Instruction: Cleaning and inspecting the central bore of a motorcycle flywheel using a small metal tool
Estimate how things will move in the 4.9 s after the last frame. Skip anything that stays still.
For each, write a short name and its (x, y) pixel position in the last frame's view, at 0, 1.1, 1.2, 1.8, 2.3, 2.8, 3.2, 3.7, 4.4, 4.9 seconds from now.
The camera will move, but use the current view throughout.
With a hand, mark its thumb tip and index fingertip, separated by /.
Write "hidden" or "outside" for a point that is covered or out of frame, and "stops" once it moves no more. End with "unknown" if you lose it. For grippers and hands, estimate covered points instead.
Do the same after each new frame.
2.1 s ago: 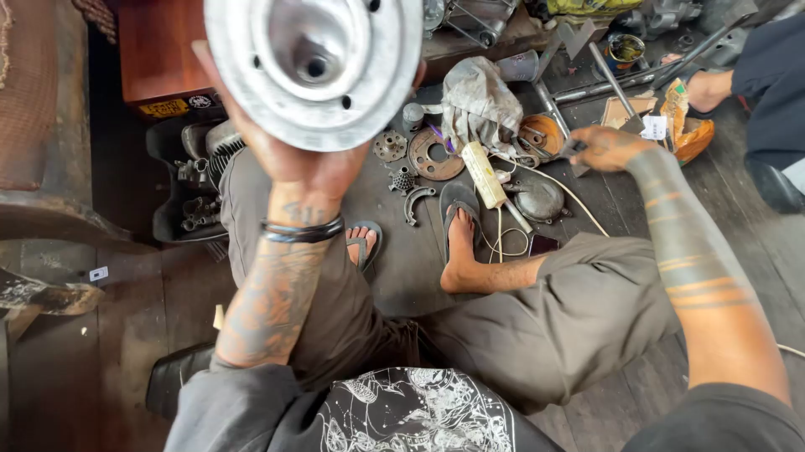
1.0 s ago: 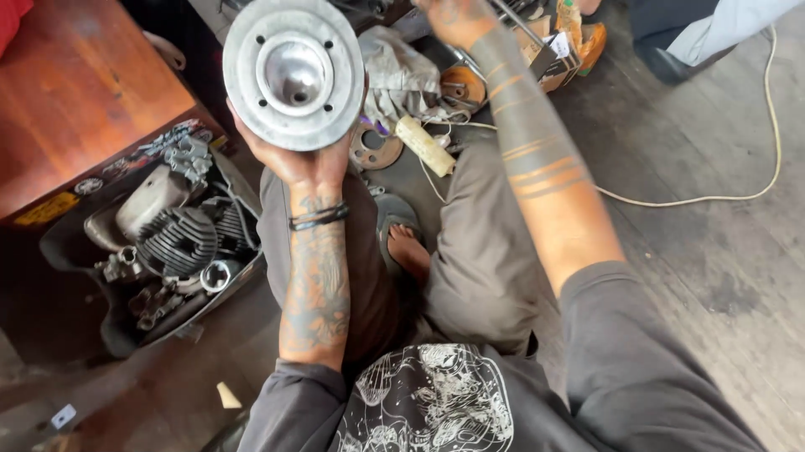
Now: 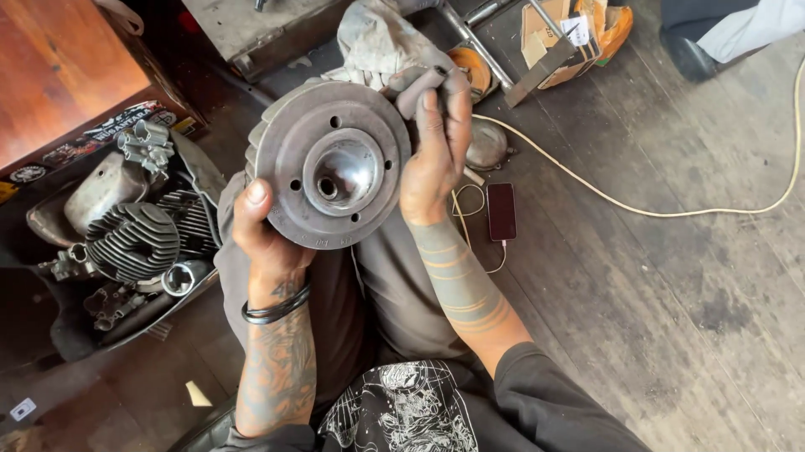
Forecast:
round finned metal engine part (flywheel): (332, 164) (324, 182) (325, 183) (317, 185) (317, 189) (312, 190) (309, 184) (314, 177) stops
small folded gray sandpaper piece: (419, 90) (405, 110) (402, 111) (381, 96) (409, 111) (418, 143) (379, 205) (347, 208) (348, 197) (343, 208)
left hand: (258, 186)/(299, 138) (294, 197)/(284, 123) (299, 198)/(284, 125) (292, 191)/(277, 123) (300, 194)/(275, 123) (295, 191)/(268, 124) (289, 186)/(265, 117) (318, 198)/(282, 124) stops
right hand: (430, 99)/(438, 69) (414, 108)/(413, 78) (412, 110)/(409, 79) (381, 107)/(391, 87) (389, 110)/(400, 104) (399, 143)/(412, 144) (367, 206)/(371, 200) (342, 210)/(345, 208) (343, 194)/(351, 193) (343, 207)/(350, 209)

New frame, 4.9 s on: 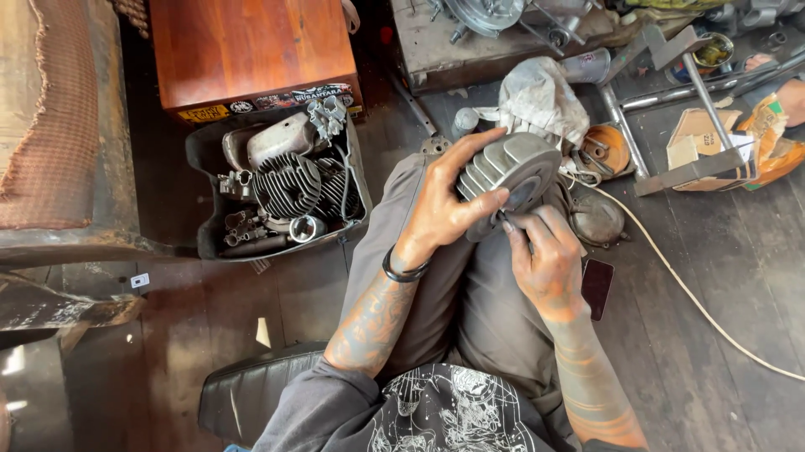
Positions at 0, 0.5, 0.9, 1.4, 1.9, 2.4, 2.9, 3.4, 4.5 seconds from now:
left hand: (510, 198)/(503, 131) (508, 198)/(504, 132) (510, 205)/(506, 138) (517, 212)/(513, 143) (514, 213)/(512, 145) (509, 203)/(512, 137) (512, 209)/(514, 139) (512, 215)/(517, 145) (510, 196)/(508, 138)
right hand: (507, 217)/(509, 221) (509, 210)/(516, 220) (506, 225)/(513, 234) (512, 214)/(517, 224) (505, 228)/(512, 238) (504, 220)/(508, 230) (508, 210)/(517, 224) (506, 228)/(509, 238) (513, 211)/(518, 217)

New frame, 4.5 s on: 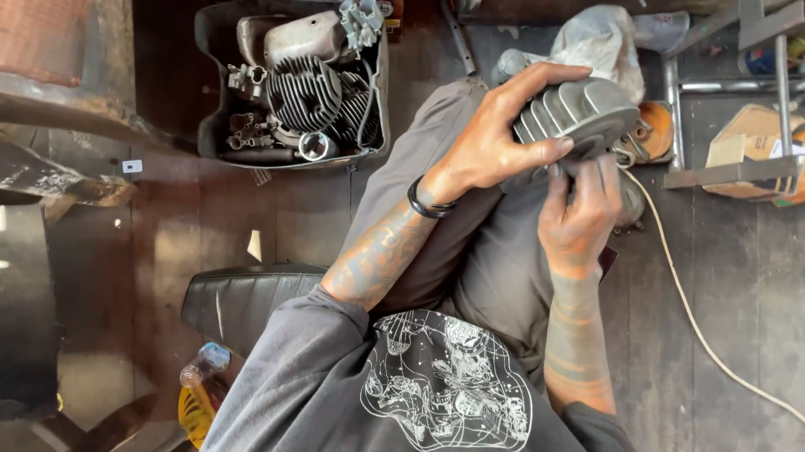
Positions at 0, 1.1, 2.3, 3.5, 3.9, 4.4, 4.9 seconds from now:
round finned metal engine part (flywheel): (575, 122) (574, 124) (569, 119) (584, 123) (589, 127) (588, 126) (602, 109)
small folded gray sandpaper piece: (565, 168) (555, 182) (550, 180) (564, 167) (567, 162) (559, 207) (634, 265)
left hand: (571, 145)/(586, 75) (567, 154)/(588, 83) (569, 149)/(580, 75) (572, 146)/(599, 76) (573, 142)/(598, 74) (572, 127)/(593, 66) (585, 120)/(594, 63)
right hand: (561, 165)/(561, 174) (549, 181)/(550, 190) (546, 180)/(547, 190) (564, 165)/(559, 175) (567, 166)/(559, 169) (552, 213)/(544, 209) (631, 275)/(622, 270)

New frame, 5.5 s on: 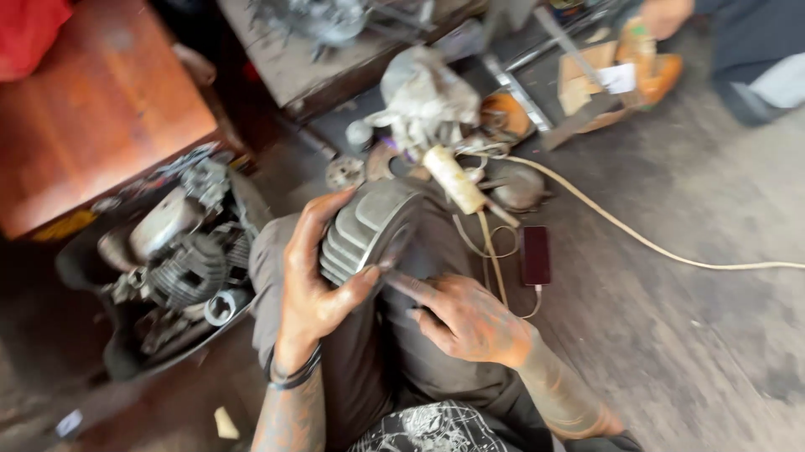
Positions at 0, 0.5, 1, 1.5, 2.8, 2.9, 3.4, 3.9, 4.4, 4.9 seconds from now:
round finned metal engine part (flywheel): (374, 235) (359, 335) outside (218, 360) (212, 255) (210, 252) (234, 247) (245, 245) (252, 239) (255, 235)
small folded gray sandpaper piece: (400, 284) (457, 375) (605, 399) (464, 283) (313, 218) (322, 215) (295, 228) (299, 230) (302, 256) (292, 246)
left hand: (378, 270)/(349, 194) (369, 370)/(332, 279) outside outside/(114, 361) (250, 303)/(153, 262) (233, 312)/(155, 263) (260, 298)/(157, 268) (260, 320)/(152, 272) (258, 301)/(163, 270) (272, 297)/(172, 264)
right hand: (415, 310)/(390, 273) (457, 406)/(433, 355) (592, 411)/(586, 388) (460, 297)/(449, 264) (324, 224)/(312, 209) (336, 225)/(320, 212) (307, 248)/(293, 215) (315, 235)/(311, 224) (316, 249)/(310, 254) (307, 248)/(298, 244)

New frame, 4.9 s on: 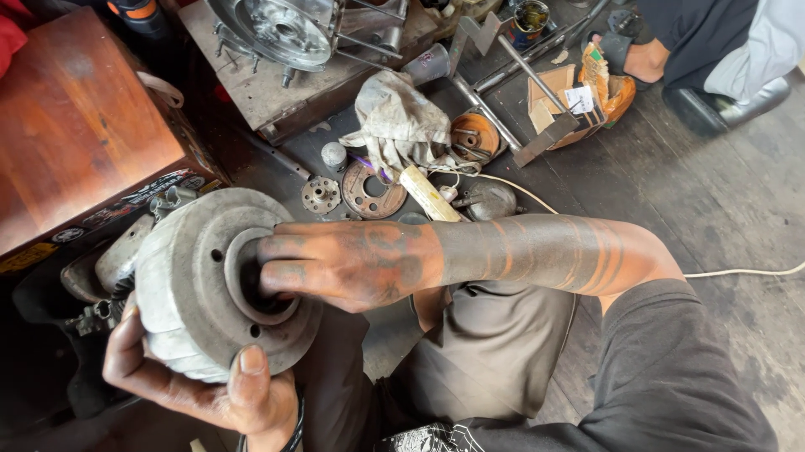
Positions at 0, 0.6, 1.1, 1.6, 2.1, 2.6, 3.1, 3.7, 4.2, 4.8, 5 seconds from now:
round finned metal engine part (flywheel): (228, 286) (215, 292) (204, 302) (202, 303) (200, 307) (196, 304) (195, 304) (196, 302) (200, 295) (203, 290) (215, 300)
small folded gray sandpaper piece: (267, 289) (276, 278) (284, 284) (270, 275) (303, 214) (314, 195) (316, 203) (319, 212) (269, 275) (276, 284) (288, 290)
left hand: (245, 350)/(142, 320) (246, 351)/(151, 316) (237, 356)/(144, 317) (237, 354)/(144, 316) (237, 356)/(146, 311) (244, 344)/(132, 312) (242, 341)/(131, 310) (244, 339)/(132, 309) (256, 339)/(142, 306) (257, 337)/(142, 304) (274, 356)/(160, 322)
right hand: (282, 291)/(272, 285) (294, 283)/(283, 284) (310, 291)/(295, 282) (305, 269)/(277, 273) (311, 229)/(292, 211) (319, 182)/(301, 177) (319, 189)/(303, 183) (329, 228)/(310, 204) (284, 277)/(280, 284) (298, 286)/(284, 295) (313, 282)/(301, 294)

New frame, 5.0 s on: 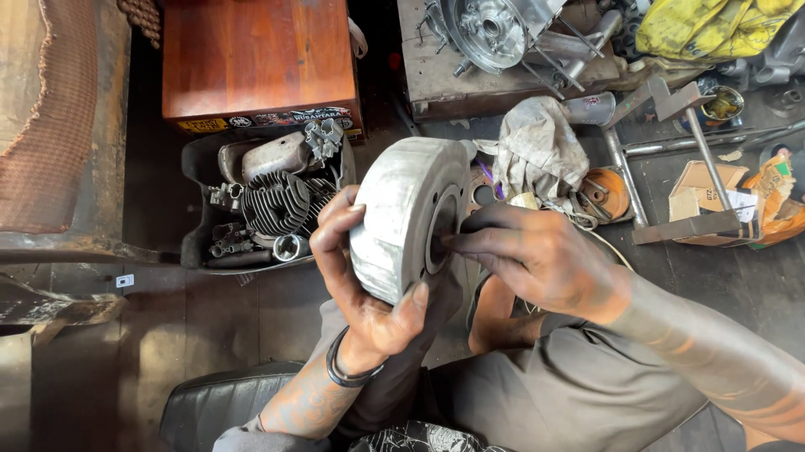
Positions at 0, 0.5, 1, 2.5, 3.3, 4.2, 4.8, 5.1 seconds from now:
round finned metal engine part (flywheel): (410, 218) (406, 227) (425, 227) (412, 218) (420, 213) (419, 208) stops
small folded gray sandpaper piece: (447, 242) (438, 259) (454, 265) (418, 253) (435, 245) (451, 219) (452, 234) (448, 225)
left hand: (433, 288)/(361, 214) (424, 297)/(354, 228) (425, 290)/(358, 232) (404, 288)/(342, 218) (409, 279)/(352, 206) (420, 267)/(365, 191) (418, 272)/(363, 201) (412, 270)/(355, 195)
right hand: (472, 246)/(455, 251) (455, 273)/(441, 271) (469, 289)/(439, 267) (452, 275)/(421, 257) (465, 261)/(435, 244) (490, 234)/(469, 217) (491, 243)/(462, 234) (480, 237)/(459, 218)

